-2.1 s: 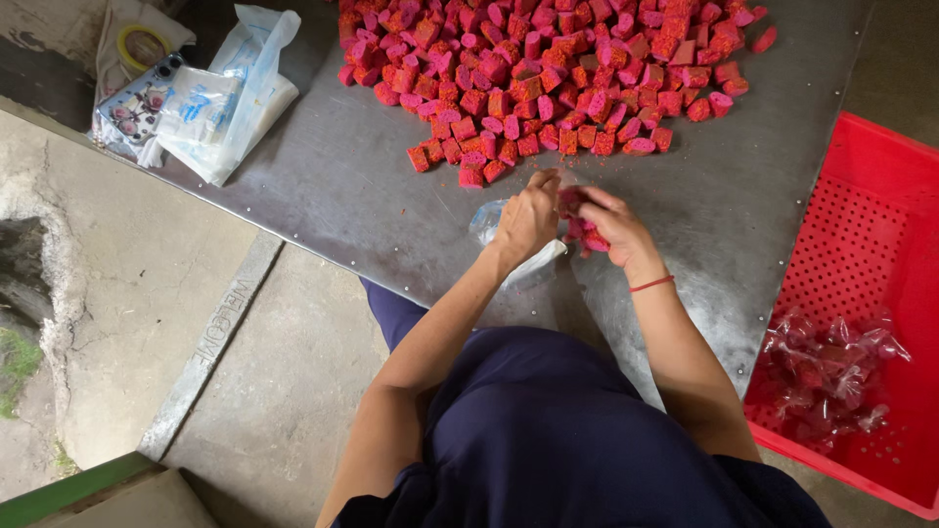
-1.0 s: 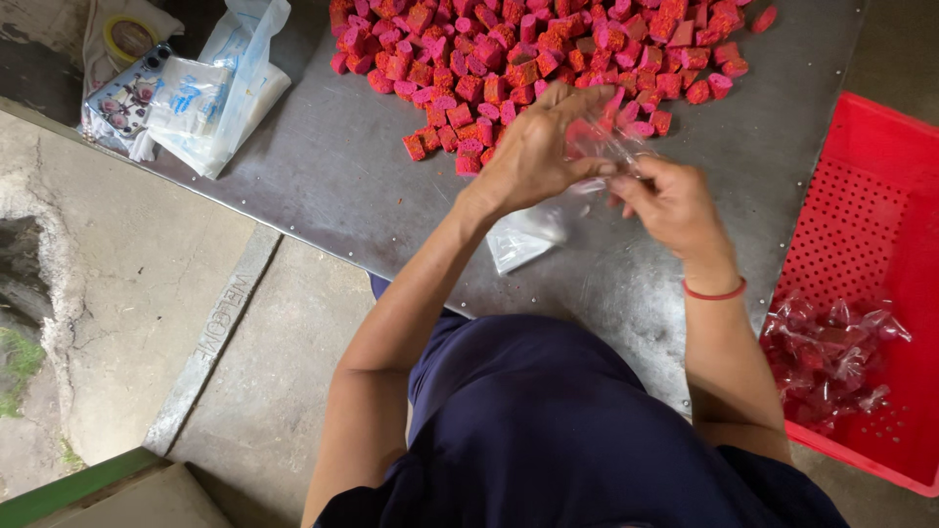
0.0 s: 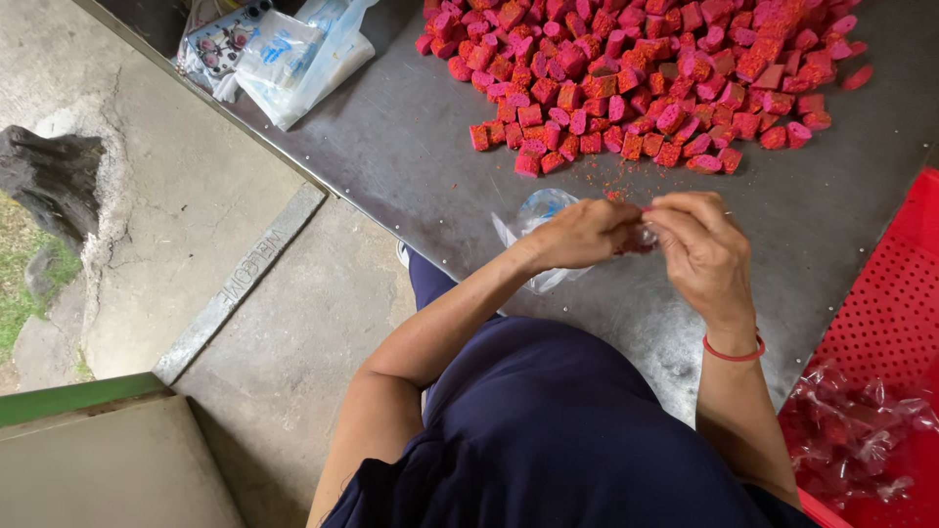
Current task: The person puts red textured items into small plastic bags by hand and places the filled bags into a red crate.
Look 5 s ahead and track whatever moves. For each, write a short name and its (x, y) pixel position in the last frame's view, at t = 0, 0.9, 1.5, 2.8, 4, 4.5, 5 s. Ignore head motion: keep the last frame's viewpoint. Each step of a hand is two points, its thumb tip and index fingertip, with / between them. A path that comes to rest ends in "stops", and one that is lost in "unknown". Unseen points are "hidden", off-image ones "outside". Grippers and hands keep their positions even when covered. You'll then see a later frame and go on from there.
small clear plastic bag: (640, 235) (677, 241) (692, 268) hidden hidden hidden hidden
handful of red pieces: (634, 242) (674, 249) (685, 274) hidden hidden hidden hidden
small clear plastic bag: hidden hidden hidden (664, 235) (596, 229) (599, 218) (636, 187)
handful of red pieces: hidden hidden hidden hidden hidden (707, 198) (680, 211)
left hand: (642, 235)/(644, 231) (686, 231)/(683, 231) (698, 245)/(692, 241) (629, 222)/(630, 217) (583, 217)/(583, 209) (584, 226)/(585, 204) (644, 222)/(648, 174)
right hand: (654, 221)/(652, 213) (703, 233)/(700, 227) (716, 267)/(717, 270) (693, 247)/(680, 252) (671, 204)/(707, 174) (678, 203)/(707, 183) (719, 187)/(674, 184)

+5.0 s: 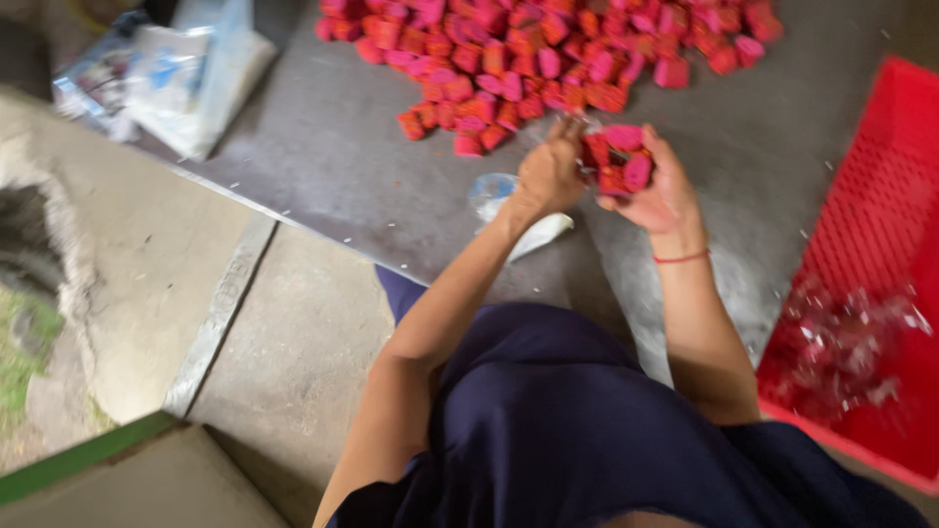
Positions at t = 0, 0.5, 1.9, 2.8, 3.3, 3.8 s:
small clear plastic bag: (572, 139) (593, 172) (597, 146) (604, 136) (584, 165) (563, 161)
handful of red pieces: (618, 160) (603, 175) (590, 158) (594, 153) (581, 183) (561, 166)
left hand: (587, 175)/(581, 122) (584, 178)/(587, 128) (587, 111)/(581, 95) (595, 115)/(594, 102) (575, 134)/(561, 119) (543, 126)/(533, 119)
right hand: (653, 126)/(607, 131) (608, 137)/(586, 148) (649, 113)/(651, 125) (626, 142)/(630, 152) (625, 119)/(630, 130) (597, 154)/(606, 156)

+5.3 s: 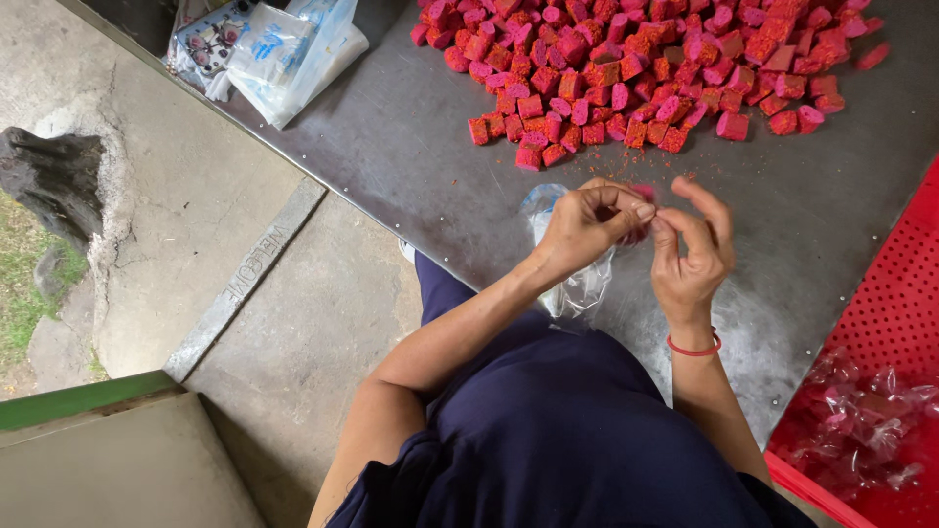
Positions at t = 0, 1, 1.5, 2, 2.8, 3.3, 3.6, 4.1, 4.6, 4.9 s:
small clear plastic bag: (638, 214) (638, 209) (679, 284) (892, 446) hidden hidden hidden hidden hidden hidden
handful of red pieces: (637, 217) (636, 215) (678, 298) hidden hidden hidden hidden hidden hidden hidden
small clear plastic bag: hidden hidden hidden hidden (656, 284) (613, 244) (602, 219) (607, 213) (602, 169) (627, 176)
handful of red pieces: hidden hidden hidden hidden hidden hidden (669, 164) (666, 180) (696, 197) (668, 207)
left hand: (641, 209)/(644, 214) (622, 202)/(624, 207) (681, 270)/(675, 268) (638, 271)/(661, 224) (643, 253)/(636, 256) (608, 235)/(604, 243) (581, 220)/(583, 217) (595, 221)/(602, 197) (597, 179)/(610, 142) (623, 211)/(647, 162)
right hand: (655, 213)/(662, 211) (837, 340)/(847, 335) (673, 274)/(675, 265) (877, 453)/(870, 449) (694, 258)/(688, 267) (646, 248)/(649, 251) (650, 177)/(683, 126) (647, 196)/(665, 170) (721, 189)/(711, 173) (687, 185)/(654, 174)

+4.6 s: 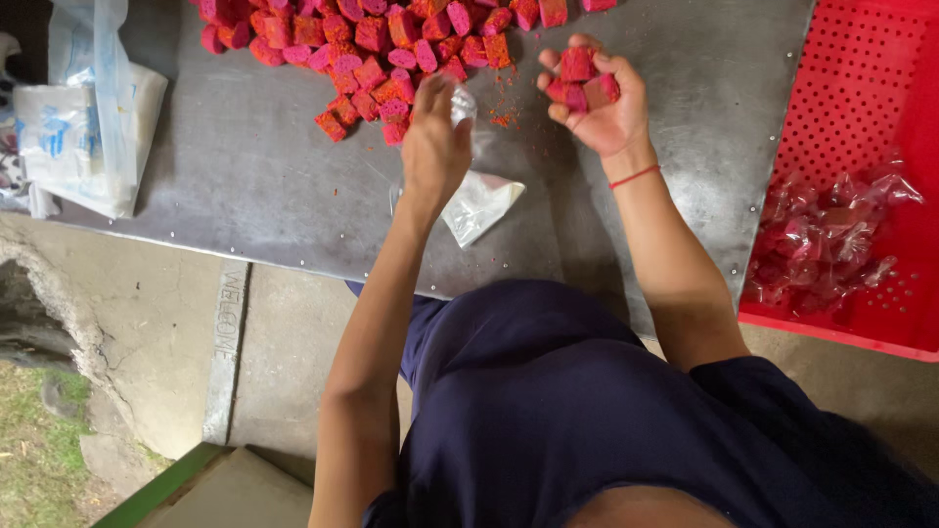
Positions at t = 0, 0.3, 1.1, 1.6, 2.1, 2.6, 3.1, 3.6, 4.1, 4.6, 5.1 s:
small clear plastic bag: (459, 106) (498, 90) (525, 90) (517, 59) (507, 47) (542, 127) (519, 105) (556, 176) (539, 169) (562, 195) (873, 274)
handful of red pieces: (581, 79) (551, 113) (526, 97) (501, 66) (500, 35) (541, 147) (516, 104) (557, 194) (538, 187) (569, 205) hidden
left hand: (463, 117)/(451, 72) (511, 132)/(508, 67) (524, 127)/(513, 79) (487, 99)/(499, 26) (505, 117)/(502, 104) (501, 113)/(501, 88) (506, 106)/(498, 101) (543, 171)/(541, 150) (533, 159)/(540, 156) (560, 166)/(560, 162) (544, 188)/(580, 139)
right hand: (603, 58)/(585, 42) (558, 79)/(519, 82) (545, 65)/(519, 70) (539, 116)/(526, 87) (570, 87)/(572, 94) (571, 83)/(571, 79) (547, 142)/(547, 135) (566, 138)/(550, 136) (538, 173)/(535, 157) (615, 197)/(616, 202) (762, 229)/(758, 242)

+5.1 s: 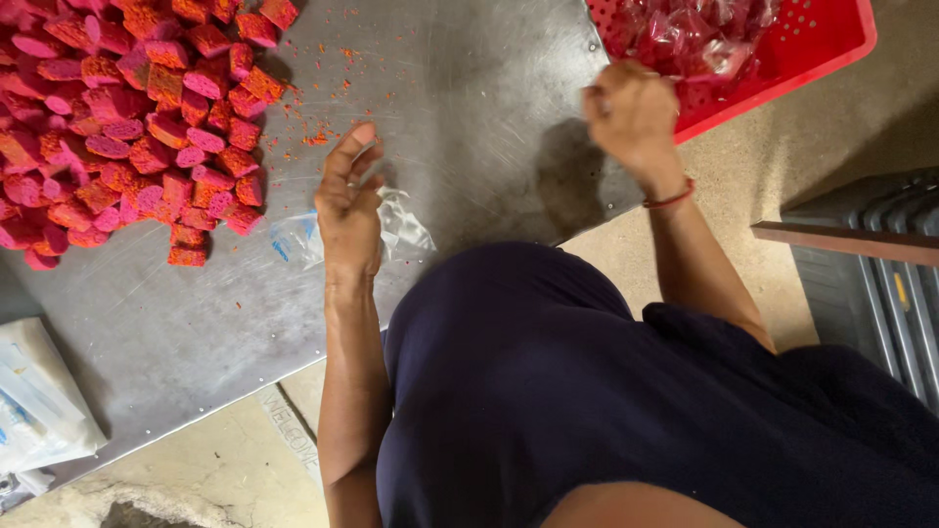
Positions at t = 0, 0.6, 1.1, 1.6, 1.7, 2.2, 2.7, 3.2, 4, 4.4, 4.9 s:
small clear plastic bag: hidden (426, 147) (349, 168) (321, 233) (318, 216) (312, 120) (309, 129) (309, 167) (309, 194) (304, 194) (310, 180)
handful of red pieces: hidden hidden hidden outside outside (403, 21) (343, 143) (320, 182) (324, 199) (316, 201) (319, 190)
left hand: (374, 195)/(365, 135) (393, 149)/(398, 151) (327, 192)/(331, 198) (330, 270)/(315, 242) (338, 258)/(310, 235) (327, 145)/(291, 123) (339, 165)/(294, 121) (303, 180)/(252, 122) (263, 197)/(264, 189) (276, 178)/(301, 176) (261, 176)/(239, 168)
right hand: (594, 83)/(602, 96) (403, 137)/(412, 134) (385, 125)/(391, 122) outside outside (393, 34)/(392, 8) (325, 124)/(312, 118) (334, 132)/(269, 125) (301, 143)/(284, 133) (271, 168)/(259, 167) (274, 136)/(265, 140)

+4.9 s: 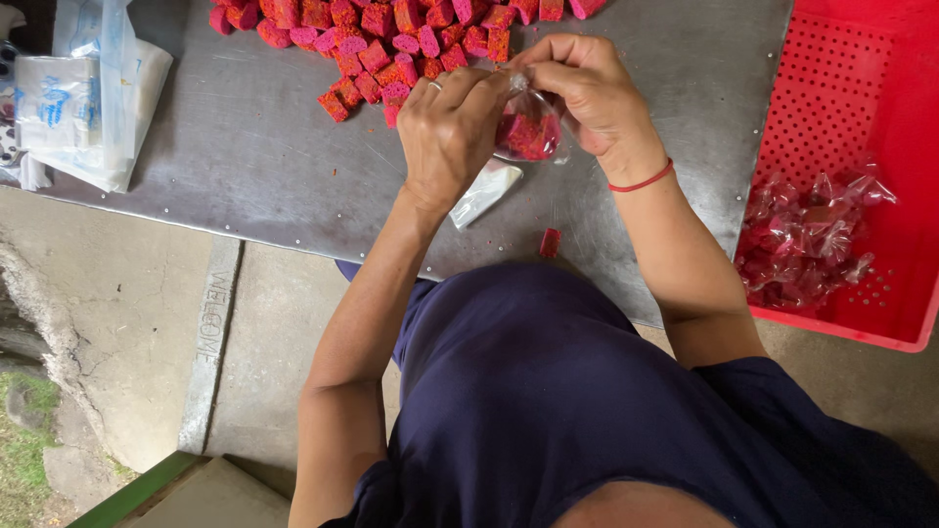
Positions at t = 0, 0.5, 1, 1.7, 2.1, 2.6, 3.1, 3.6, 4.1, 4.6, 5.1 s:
small clear plastic bag: (528, 122) (504, 118) (538, 125) (809, 249) hidden hidden hidden hidden hidden hidden hidden
handful of red pieces: (527, 133) (507, 135) (534, 132) (824, 261) hidden hidden hidden hidden hidden hidden hidden
single red textured piece: (549, 242) (549, 242) (549, 242) (549, 242) (549, 242) (560, 199) (546, 183) (536, 183) (548, 173) stops
flat pack of small plastic bags: (480, 191) (480, 191) (480, 191) (480, 191) (480, 191) (463, 200) (481, 186) (487, 202) (471, 211) stops
left hand: (509, 90)/(506, 72) (502, 91)/(511, 93) (546, 110)/(546, 112) (610, 215)/(620, 178) (569, 227)/(575, 186) (411, 193)/(424, 181) (455, 177)/(456, 174) (468, 197)/(471, 185) (462, 192)/(468, 184) (458, 203)/(462, 182) (463, 207)/(466, 201)
right hand: (526, 71)/(518, 68) (524, 112)/(520, 99) (584, 146)/(596, 137) (834, 268)/(828, 258) (736, 228)/(739, 230) (550, 212)/(555, 190) (537, 199)/(540, 182) (521, 196)/(524, 171) (471, 222)/(461, 151) (490, 209)/(471, 161) (488, 216)/(471, 163)

